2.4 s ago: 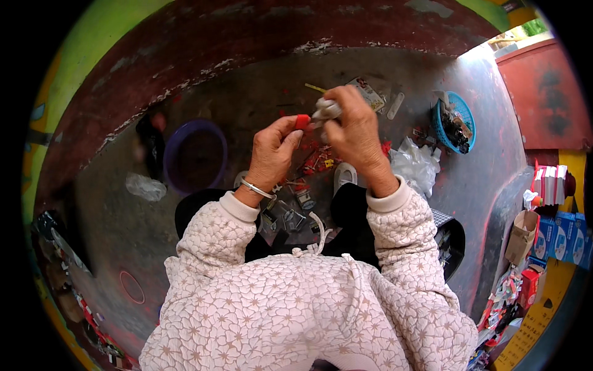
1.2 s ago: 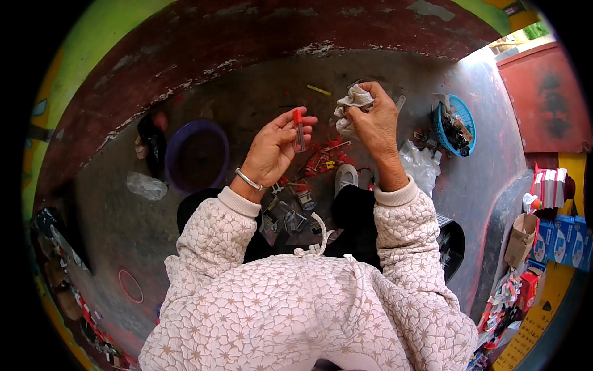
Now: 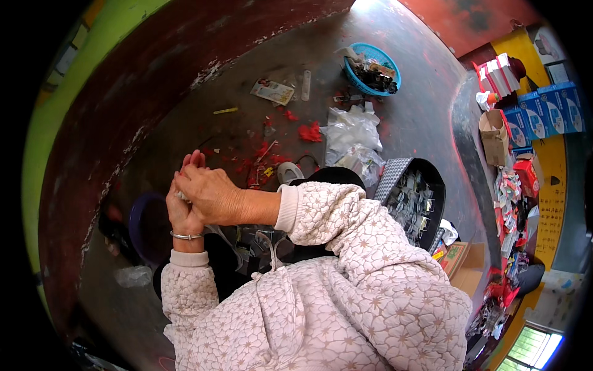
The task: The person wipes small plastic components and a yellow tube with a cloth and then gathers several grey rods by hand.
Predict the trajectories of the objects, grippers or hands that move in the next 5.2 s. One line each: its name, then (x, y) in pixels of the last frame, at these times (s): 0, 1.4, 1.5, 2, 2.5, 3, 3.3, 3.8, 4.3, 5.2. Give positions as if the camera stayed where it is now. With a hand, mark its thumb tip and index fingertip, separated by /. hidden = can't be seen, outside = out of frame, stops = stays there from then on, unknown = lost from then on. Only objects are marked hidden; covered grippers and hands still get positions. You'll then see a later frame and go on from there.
crumpled white cloth: (183, 196) (208, 197) (207, 200) (201, 175) (206, 159) (270, 110) (359, 175) (354, 204) (384, 227) (366, 223)
small clear tube with red cap: hidden (186, 179) (186, 180) (188, 144) (198, 134) (283, 57) (370, 151) (364, 185) (397, 213) (373, 209)
left hand: (177, 171)/(191, 153) (179, 168)/(187, 148) (177, 170)/(184, 149) (175, 168)/(195, 149) (207, 175)/(216, 161) (215, 173)/(223, 168) (219, 176)/(225, 172) (246, 208)/(249, 205) (255, 212)/(256, 209) (250, 223)/(251, 220)
right hand: (190, 201)/(184, 181) (189, 185)/(197, 182) (188, 191)/(196, 188) (188, 163)/(191, 162) (200, 142)/(203, 132) (280, 70)/(273, 72) (364, 156)/(360, 158) (360, 188)/(357, 188) (392, 215)/(390, 215) (371, 207)/(370, 208)

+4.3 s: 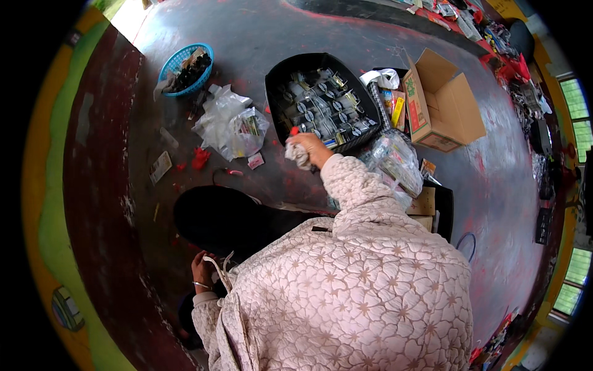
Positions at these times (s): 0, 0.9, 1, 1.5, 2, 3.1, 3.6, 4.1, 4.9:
crumpled white cloth: (297, 155) (288, 167) (277, 160) (187, 64) (280, 128) (166, 157) (167, 174) (168, 187) (155, 206)
small clear tube with red cap: (294, 134) (280, 151) (269, 146) (167, 47) hidden hidden hidden hidden hidden
yellow tube: (156, 211) (156, 211) (156, 211) (156, 211) (156, 211) (156, 211) (156, 211) (156, 214) (136, 220)
left hand: (205, 254)/(207, 250) (219, 259)/(220, 256) (218, 260)/(220, 257) (219, 261)/(221, 258) (218, 258)/(217, 255) (160, 280)/(163, 272) (168, 272)/(173, 266) (167, 268)/(171, 262) (170, 270)/(176, 264)
right hand: (291, 140)/(291, 142) (276, 153)/(277, 154) (268, 149)/(269, 150) (182, 53)/(181, 57) (274, 113)/(273, 122) (156, 158)/(156, 162) (175, 175)/(173, 170) (161, 202)/(160, 200) (146, 215)/(150, 220)

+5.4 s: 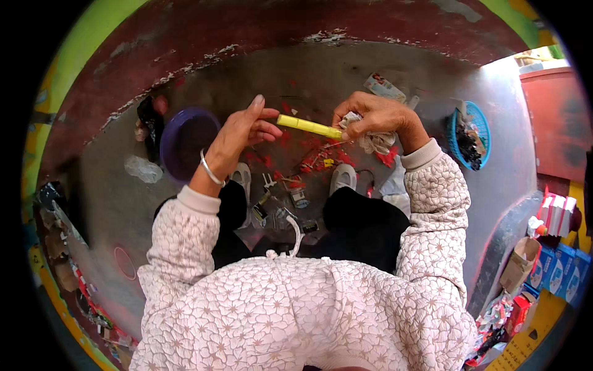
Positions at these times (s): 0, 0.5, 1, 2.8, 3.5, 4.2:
crumpled white cloth: (371, 137) (379, 163) (331, 109) (300, 195) (277, 187) (289, 159)
yellow tube: (309, 127) (292, 191) (279, 131) (255, 168) (238, 128) (232, 132)
left hand: (263, 102)/(277, 114) (283, 183)/(299, 185) (294, 154)/(298, 150) (245, 117)/(276, 118) (225, 98)/(245, 95) (217, 98)/(231, 93)
right hand: (347, 141)/(341, 135) (346, 141)/(339, 128) (326, 104)/(347, 87) (270, 151)/(269, 158) (280, 175)/(271, 161) (284, 162)/(279, 149)

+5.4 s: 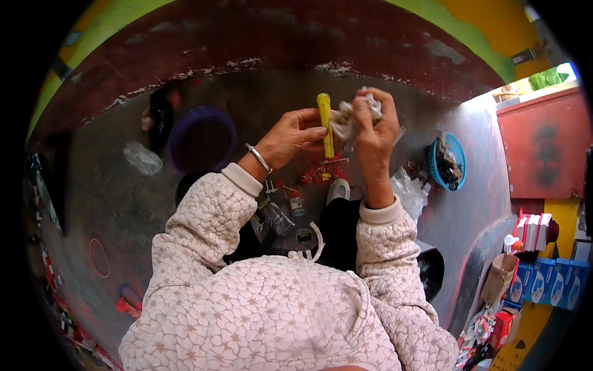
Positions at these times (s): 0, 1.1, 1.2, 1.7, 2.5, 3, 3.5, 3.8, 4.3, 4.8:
crumpled white cloth: (353, 115) (331, 165) (331, 165) (316, 122) (322, 164) (338, 168) (345, 153) (346, 153) (346, 154) (363, 138)
yellow tube: (326, 125) (306, 113) (307, 111) (304, 108) (311, 110) (309, 113) (330, 131) (330, 130) (330, 134) (344, 105)
left hand: (330, 128)/(336, 117) (294, 92)/(313, 100) (295, 91)/(316, 98) (306, 107)/(315, 115) (308, 110)/(317, 108) (313, 117)/(313, 112) (326, 137)/(325, 128) (327, 135)/(327, 129) (327, 137)/(331, 141) (312, 120)/(316, 127)
right hand: (355, 103)/(356, 103) (323, 134)/(319, 142) (324, 134)/(321, 143) (315, 124)/(318, 115) (313, 138)/(311, 143) (327, 133)/(328, 152) (342, 119)/(336, 125) (343, 121)/(337, 123) (344, 125)/(338, 125) (374, 107)/(369, 102)

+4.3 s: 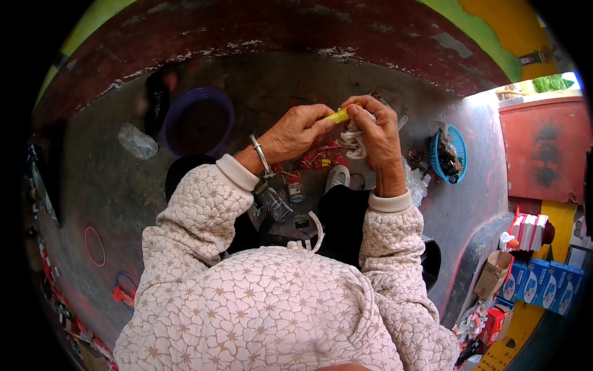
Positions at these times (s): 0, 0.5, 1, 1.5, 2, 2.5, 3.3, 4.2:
crumpled white cloth: (353, 139) (371, 123) (345, 145) (364, 96) (349, 122) (366, 141) (354, 131) (385, 150)
yellow tube: (336, 117) (352, 88) (310, 85) (337, 140) (337, 123) (337, 108) (311, 94) (402, 104)
left hand: (334, 120)/(337, 124) (318, 102)/(321, 110) (306, 80)/(324, 89) (334, 126)/(333, 143) (309, 118)/(309, 116) (325, 106)/(323, 103) (305, 88)/(306, 91) (400, 113)/(392, 112)
right hand: (352, 108)/(345, 108) (384, 92)/(378, 86) (350, 104)/(340, 104) (364, 86)/(367, 88) (322, 96)/(332, 93) (368, 95)/(352, 115) (360, 96)/(353, 98) (392, 131)/(392, 125)

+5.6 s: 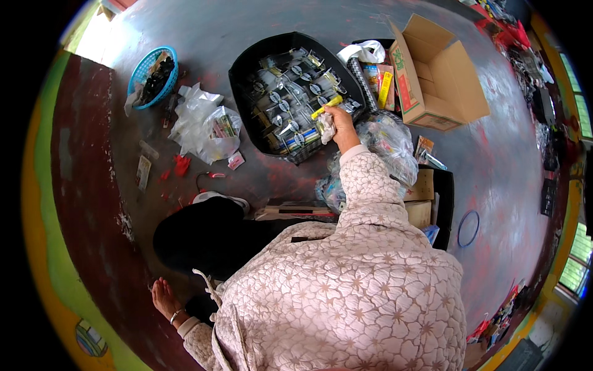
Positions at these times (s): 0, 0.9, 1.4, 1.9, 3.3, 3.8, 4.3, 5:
crumpled white cloth: (325, 127) (363, 81) (184, 103) hidden (159, 152) (170, 134) (196, 125) (159, 168)
left hand: (155, 281)/(155, 278) (153, 308)/(155, 305) (159, 317)/(159, 312) (152, 322)/(151, 309) (176, 314)/(176, 310) (191, 314)/(192, 308) (201, 299)/(204, 295) (194, 300)/(191, 294)
right hand: (325, 107)/(324, 105) (356, 67)/(358, 69) (178, 67)/(184, 67) (144, 314)/(142, 310) (177, 126)/(171, 114) (181, 117)/(180, 112) (209, 108)/(204, 103) (118, 187)/(127, 180)

